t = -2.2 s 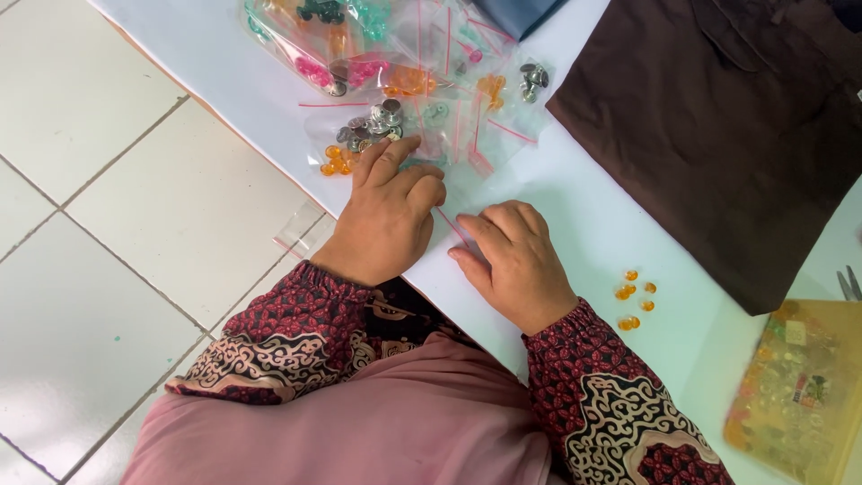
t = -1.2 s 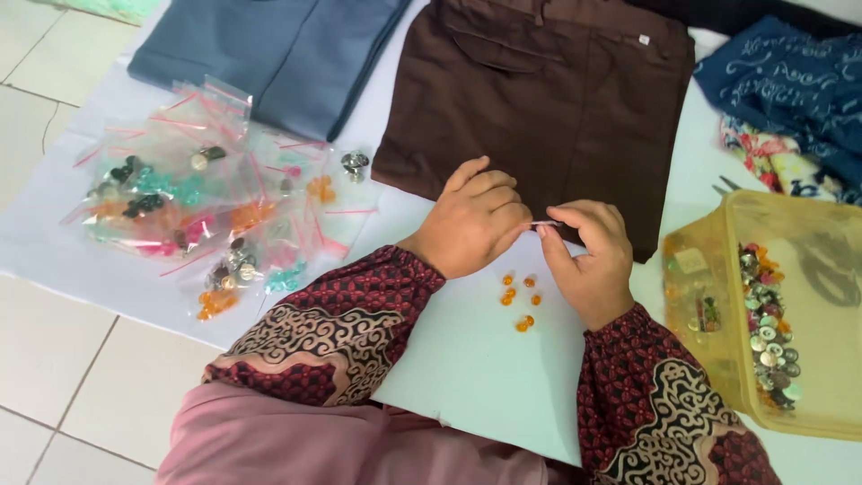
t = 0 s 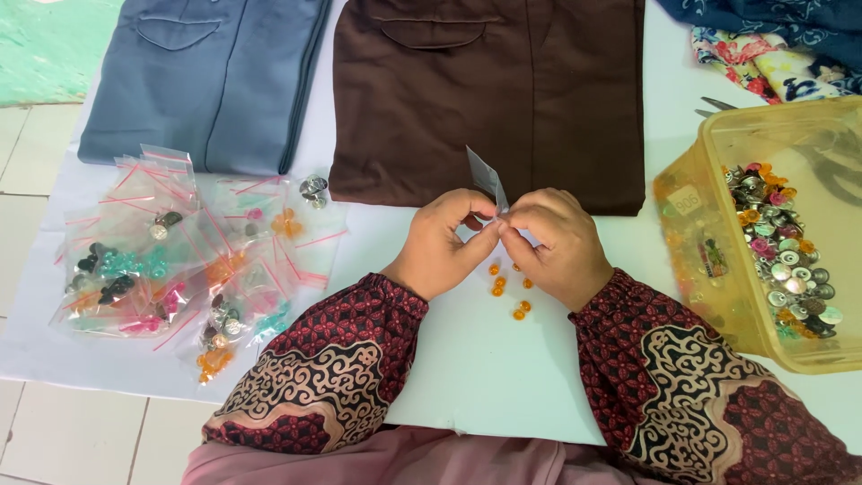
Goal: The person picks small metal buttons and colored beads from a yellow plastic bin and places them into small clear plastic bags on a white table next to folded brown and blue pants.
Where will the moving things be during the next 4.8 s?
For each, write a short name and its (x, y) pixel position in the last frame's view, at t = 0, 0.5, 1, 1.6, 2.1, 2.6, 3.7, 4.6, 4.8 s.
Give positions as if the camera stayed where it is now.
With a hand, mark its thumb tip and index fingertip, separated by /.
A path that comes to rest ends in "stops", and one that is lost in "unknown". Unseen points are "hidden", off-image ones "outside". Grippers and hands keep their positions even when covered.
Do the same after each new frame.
small clear zip bag with red seal: (488, 182) (501, 171) (521, 181) (526, 184) (526, 184) (502, 170) (511, 214) (502, 184) (498, 184)
left hand: (505, 225)/(495, 215) (505, 231)/(501, 209) (507, 234)/(501, 216) (504, 224)/(503, 214) (499, 221)/(506, 216) (489, 224)/(511, 204) (484, 208)/(500, 171) (463, 184)/(453, 164) (487, 203)/(466, 148)
right hand: (505, 219)/(504, 226) (505, 221)/(505, 221) (505, 227)/(500, 223) (503, 226)/(501, 225) (501, 226)/(502, 227) (517, 218)/(516, 210) (516, 229)/(517, 222) (536, 196)/(539, 190) (537, 199)/(538, 189)

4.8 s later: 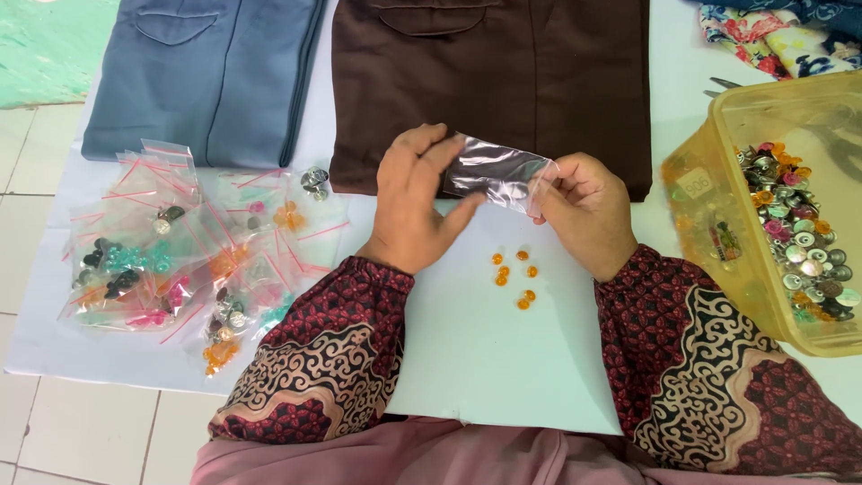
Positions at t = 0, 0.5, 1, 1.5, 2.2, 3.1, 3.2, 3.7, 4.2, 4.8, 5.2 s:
small clear zip bag with red seal: (496, 174) (507, 213) (499, 211) (470, 187) (479, 199) (498, 228) (487, 216) (477, 189) (482, 203) (502, 218) (489, 211)
orange button: (521, 255) (521, 255) (521, 255) (521, 255) hidden (503, 228) (492, 217) (479, 194) (482, 202) hidden hidden
orange button: (532, 271) (532, 271) (532, 271) hidden hidden (506, 231) (496, 219) (480, 198) (485, 205) hidden hidden
orange button: (497, 259) (497, 259) (497, 259) (497, 259) (497, 259) hidden hidden hidden hidden (502, 221) hidden
left hand: (484, 193)/(461, 137) (508, 238)/(521, 177) (514, 236)/(514, 181) (493, 210)/(469, 152) (501, 220)/(483, 164) (522, 259)/(515, 191) (515, 243)/(503, 178) (500, 218)/(473, 158) (505, 227)/(488, 166) (515, 233)/(512, 182) (508, 228)/(495, 175)
right hand: (536, 188)/(537, 178) (514, 210)/(518, 206) (519, 202)/(520, 196) (512, 268)/(518, 248) (526, 226)/(514, 231) (539, 225)/(532, 230) (542, 224)/(534, 230) (478, 275)/(498, 262) (531, 232)/(518, 243) (514, 223)/(514, 232) (527, 227)/(530, 205)

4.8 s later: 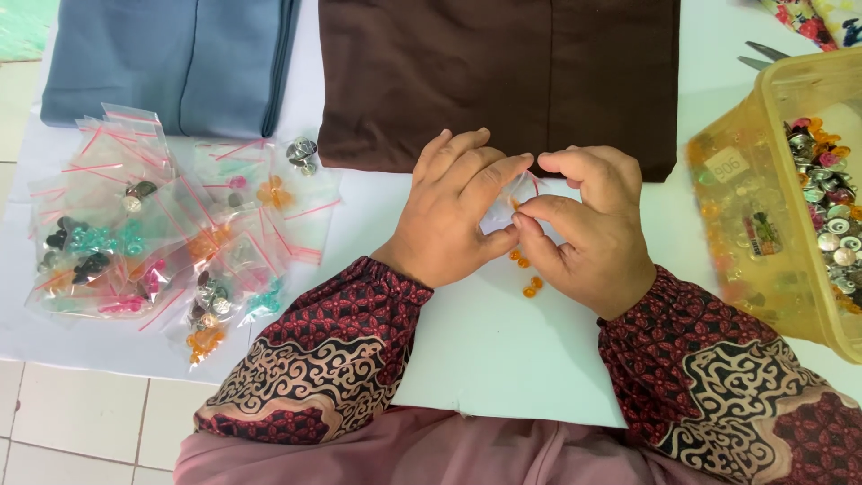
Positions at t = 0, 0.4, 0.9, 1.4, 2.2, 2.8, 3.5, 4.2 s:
small clear zip bag with red seal: (513, 199) (499, 190) (482, 173) (506, 207) (444, 171) (503, 217) (439, 181) (512, 223)
orange button: (515, 255) (515, 255) (517, 238) (521, 217) hidden hidden hidden hidden
orange button: (524, 261) (524, 261) (524, 261) (524, 261) (527, 245) (529, 232) hidden hidden
orange button: (536, 283) (536, 283) (536, 283) (536, 283) (536, 283) (536, 283) (536, 283) (548, 225)
orange button: (529, 291) (529, 291) (529, 291) (529, 291) (529, 291) (529, 291) (529, 291) (548, 231)
left hand: (526, 216)/(525, 158) (518, 210)/(507, 150) (506, 195)/(488, 136) (525, 226)/(525, 169) (441, 167)/(451, 103) (524, 244)/(531, 183) (427, 167)/(458, 109) (527, 248)/(540, 186)
right hand: (526, 205)/(526, 215) (543, 212)/(547, 186) (504, 257)/(502, 265) (538, 212)/(532, 213) (524, 262)/(532, 268) (536, 215)/(537, 214) (536, 290)/(531, 292) (546, 228)/(551, 226)

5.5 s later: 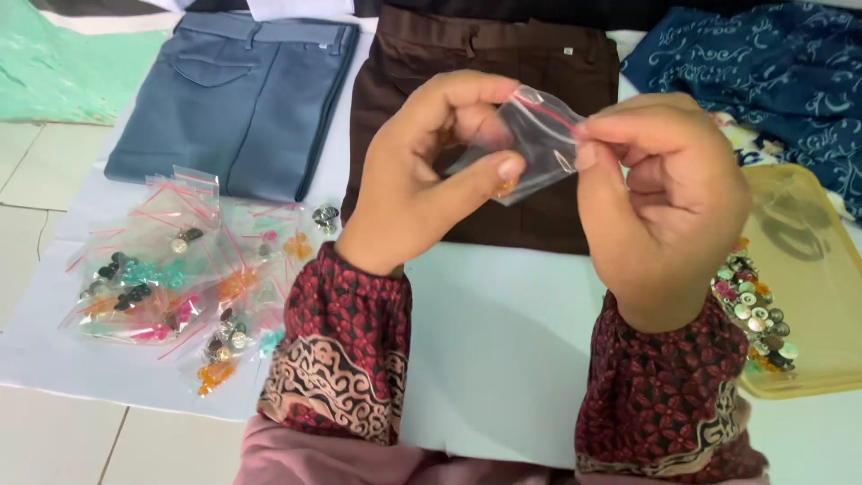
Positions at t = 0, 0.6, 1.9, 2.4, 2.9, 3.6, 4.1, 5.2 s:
small clear zip bag with red seal: (528, 145) (533, 181) (548, 107) (572, 152) (491, 232) (266, 284) stops
left hand: (520, 161)/(511, 95) (519, 147)/(511, 158) (527, 165)/(515, 113) (523, 136)/(542, 131) (399, 284)/(402, 239) (296, 340)/(260, 316) (283, 357)/(265, 324) (757, 241)/(784, 239)
right hand: (593, 133)/(592, 129) (579, 133)/(599, 111) (555, 148)/(562, 122) (630, 138)/(626, 125) (546, 192)/(533, 200) (264, 272)/(253, 257) (269, 326)/(264, 321) (740, 251)/(740, 264)

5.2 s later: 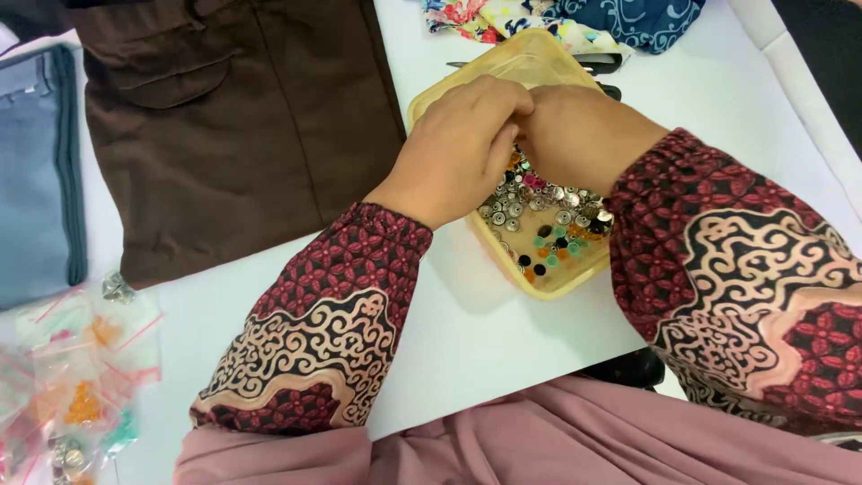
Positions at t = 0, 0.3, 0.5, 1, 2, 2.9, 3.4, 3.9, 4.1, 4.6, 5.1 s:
left hand: (503, 130)/(522, 118) (483, 134)/(517, 111) (486, 141)/(516, 121) (490, 137)/(506, 134) (486, 123)/(511, 118) (486, 122)/(514, 115) (493, 121)/(522, 111) (486, 115)/(509, 75) (502, 124)/(509, 87) (483, 110)/(488, 107) (481, 116)/(502, 100)
right hand: (531, 133)/(539, 145) (539, 160)/(525, 171) (531, 161)/(522, 165) (528, 159)/(520, 169) (552, 214)/(548, 231) (542, 186)/(534, 200) (534, 209)/(528, 218) (518, 97)/(520, 94) (517, 93)/(513, 92) (504, 96)/(496, 108) (505, 170)/(498, 175)

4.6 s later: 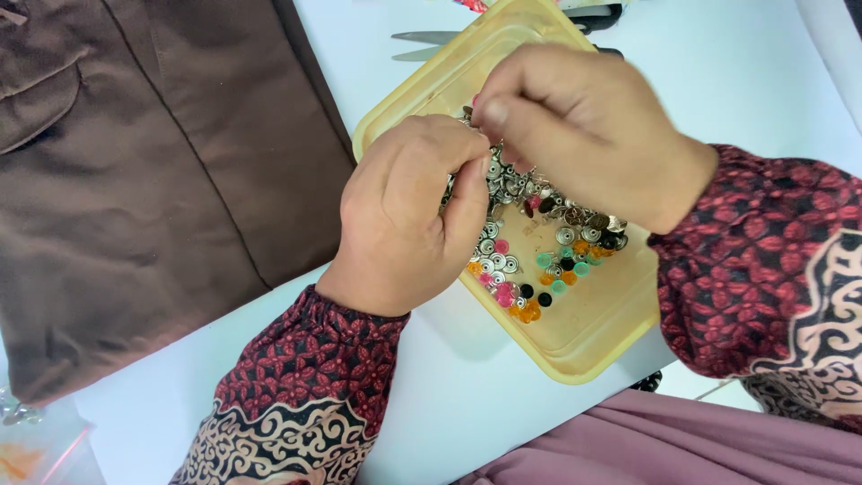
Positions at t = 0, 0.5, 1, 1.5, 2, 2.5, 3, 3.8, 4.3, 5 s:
small silver metal button: hidden hidden (487, 163) (476, 262) (561, 221) (373, 453) (344, 427) hidden hidden hidden
left hand: (471, 151)/(480, 151) (469, 161)/(500, 136) (477, 170)/(505, 136) (446, 250)/(483, 244) (546, 226)/(549, 211) (363, 458)/(364, 450) (339, 431)/(334, 406) (465, 162)/(492, 170) (460, 159)/(491, 156) (465, 155)/(489, 97)
right hand: (494, 108)/(482, 124) (493, 184)/(484, 190) (489, 163)/(499, 174) (541, 171)/(537, 167) (608, 229)/(609, 199) (396, 468)/outside (344, 444)/(353, 450) (494, 174)/(487, 177) (499, 148)/(510, 154) (496, 116)/(489, 118)

